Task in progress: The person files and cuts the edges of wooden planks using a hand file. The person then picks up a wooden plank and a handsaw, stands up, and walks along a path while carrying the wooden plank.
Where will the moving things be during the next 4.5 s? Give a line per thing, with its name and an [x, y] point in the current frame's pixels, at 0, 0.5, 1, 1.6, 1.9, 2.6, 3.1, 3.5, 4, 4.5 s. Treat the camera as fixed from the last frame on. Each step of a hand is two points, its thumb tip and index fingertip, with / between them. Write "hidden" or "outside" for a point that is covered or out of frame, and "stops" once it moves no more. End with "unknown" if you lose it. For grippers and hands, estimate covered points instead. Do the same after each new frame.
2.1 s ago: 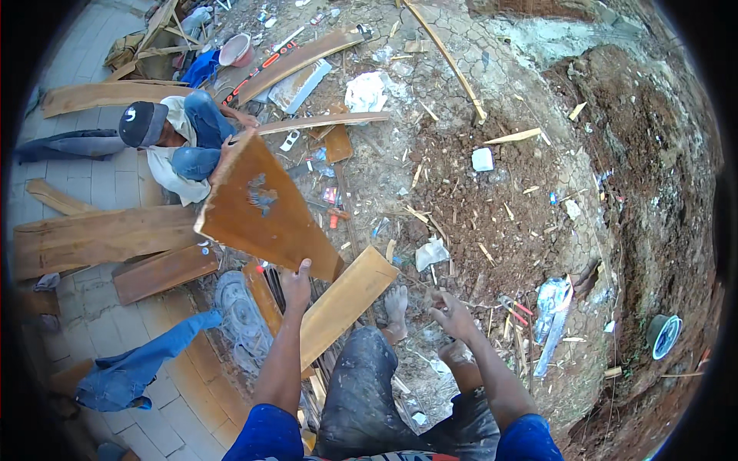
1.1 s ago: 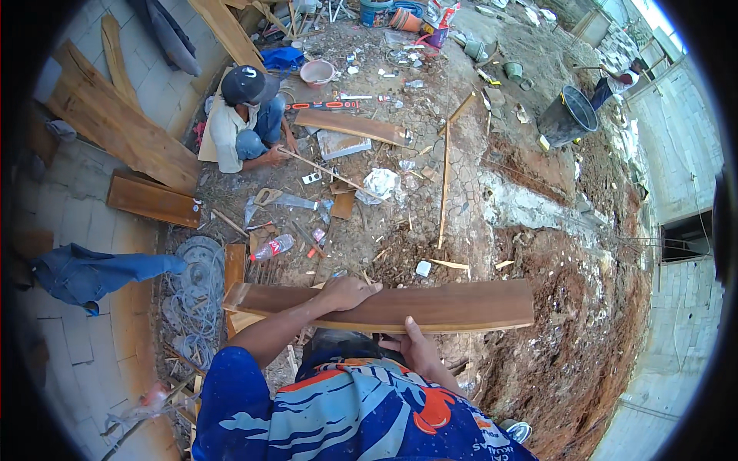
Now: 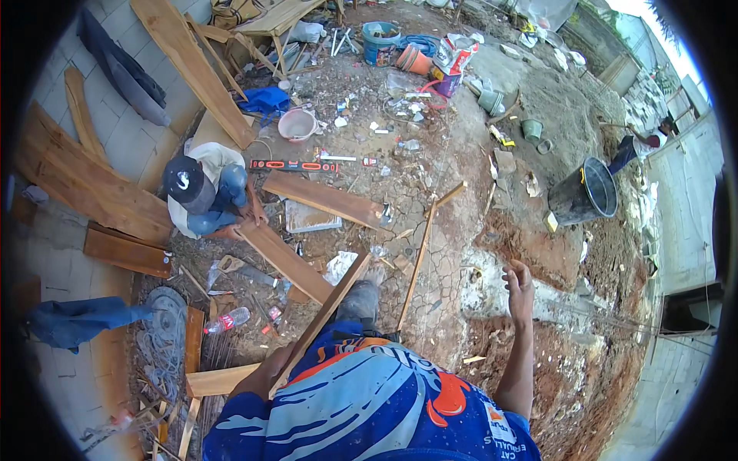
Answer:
reddish-brown wooden plank: [319, 325] [357, 207] [359, 130] [340, 80] [334, 57] [329, 31] [315, 21] [311, 16] [318, 7] outside
left hand: [293, 339]/[300, 355] [335, 218]/[343, 241] [353, 142]/[354, 159] [337, 90]/[349, 99] [324, 63]/[335, 73] [327, 28]/[337, 31] [317, 17]/[325, 19] [310, 13]/[316, 15] [313, 7]/[315, 9] outside
right hand: [507, 274]/[507, 264] [463, 258]/[463, 260] [472, 141]/[472, 144] [393, 39]/[391, 43] [400, 45]/[402, 49] [333, 0]/[334, 5] outside outside outside outside

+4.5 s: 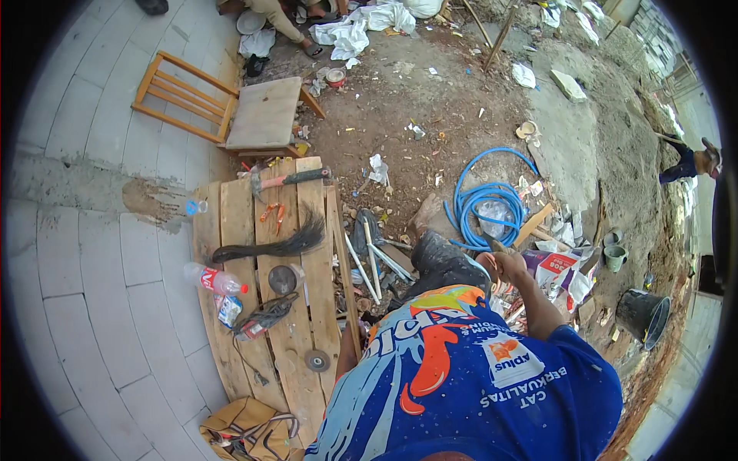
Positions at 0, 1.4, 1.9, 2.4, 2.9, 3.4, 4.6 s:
reddish-brown wooden plank: [346, 282] [522, 18] [584, 41] [614, 44] [627, 51] [654, 73] [623, 12]
handsaw with wooden handle: [494, 243] hidden [612, 143] [650, 78] [646, 74] [662, 76] [640, 29]
left hand: [350, 318]/[363, 331] [515, 9]/[501, 11] [587, 40]/[577, 34] [624, 55]/[615, 48] [637, 57]/[631, 53] [624, 43]/[620, 46] outside/[608, 3]
right hand: [495, 255]/[496, 263] [588, 166]/[588, 171] [613, 146]/[611, 146] [645, 84]/[649, 90] [647, 77]/[648, 80] [662, 81]/[664, 83] [640, 32]/[642, 35]

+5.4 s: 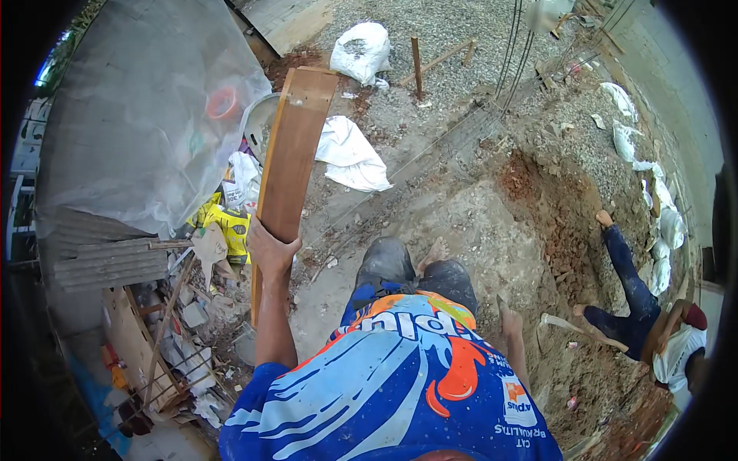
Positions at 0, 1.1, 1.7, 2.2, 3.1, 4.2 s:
reddish-brown wooden plank: [285, 190] [259, 91] [263, 69] [254, 55] [231, 27] [262, 1]
handsaw with wooden handle: [503, 307] [385, 43] [389, 65] [373, 26] [327, 10] outside
left hand: [296, 236]/[250, 213] [254, 113]/[241, 106] [253, 75]/[259, 91] [258, 53]/[248, 69] [222, 28]/[230, 37] [256, 5]/[264, 5]
right hand: [503, 307]/[501, 319] [378, 45]/[392, 49] [385, 66]/[393, 70] [364, 24]/[373, 25] [319, 11]/[333, 13] outside

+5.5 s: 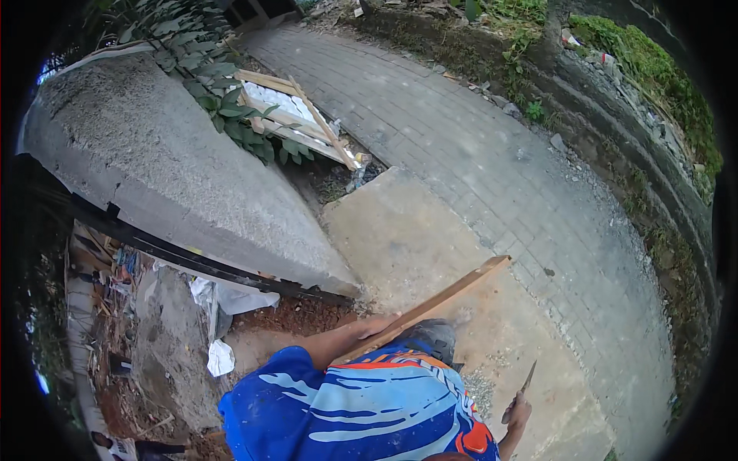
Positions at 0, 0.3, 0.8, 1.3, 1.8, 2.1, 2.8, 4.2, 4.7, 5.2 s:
reddish-brown wooden plank: [409, 317] [438, 303] [482, 254] [558, 215] [635, 225] [662, 275] [680, 348] hidden hidden hidden
handsaw with wooden handle: [522, 390] [541, 375] [566, 354] [585, 335] [582, 303] [603, 315] [639, 336] hidden hidden hidden
left hand: [399, 314]/[400, 326] [425, 301]/[422, 316] [467, 261]/[461, 275] [544, 224]/[541, 228] [628, 232]/[623, 233] [658, 283]/[653, 280] [671, 362]/[671, 355] unknown
right hand: [518, 394]/[512, 403] [516, 374]/[515, 383] [550, 346]/[549, 355] [585, 331]/[576, 340] [585, 303]/[583, 303] [615, 320]/[611, 321] [640, 339]/[639, 337] unknown

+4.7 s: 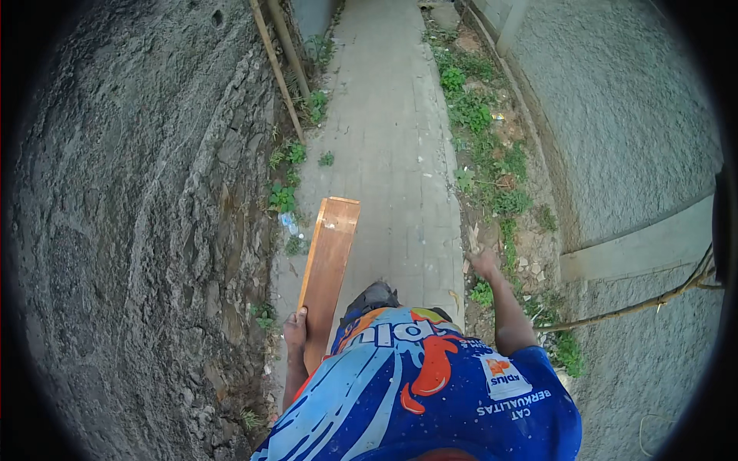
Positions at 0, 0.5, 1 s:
reddish-brown wooden plank: [323, 282] [308, 110] [312, 48]
handsaw with wooden handle: [474, 242] [442, 108] [416, 39]
left hand: [303, 309]/[301, 323] [292, 121]/[290, 137] [304, 52]/[306, 61]
right hand: [465, 257]/[474, 252] [449, 214]/[455, 219] [415, 47]/[422, 50]

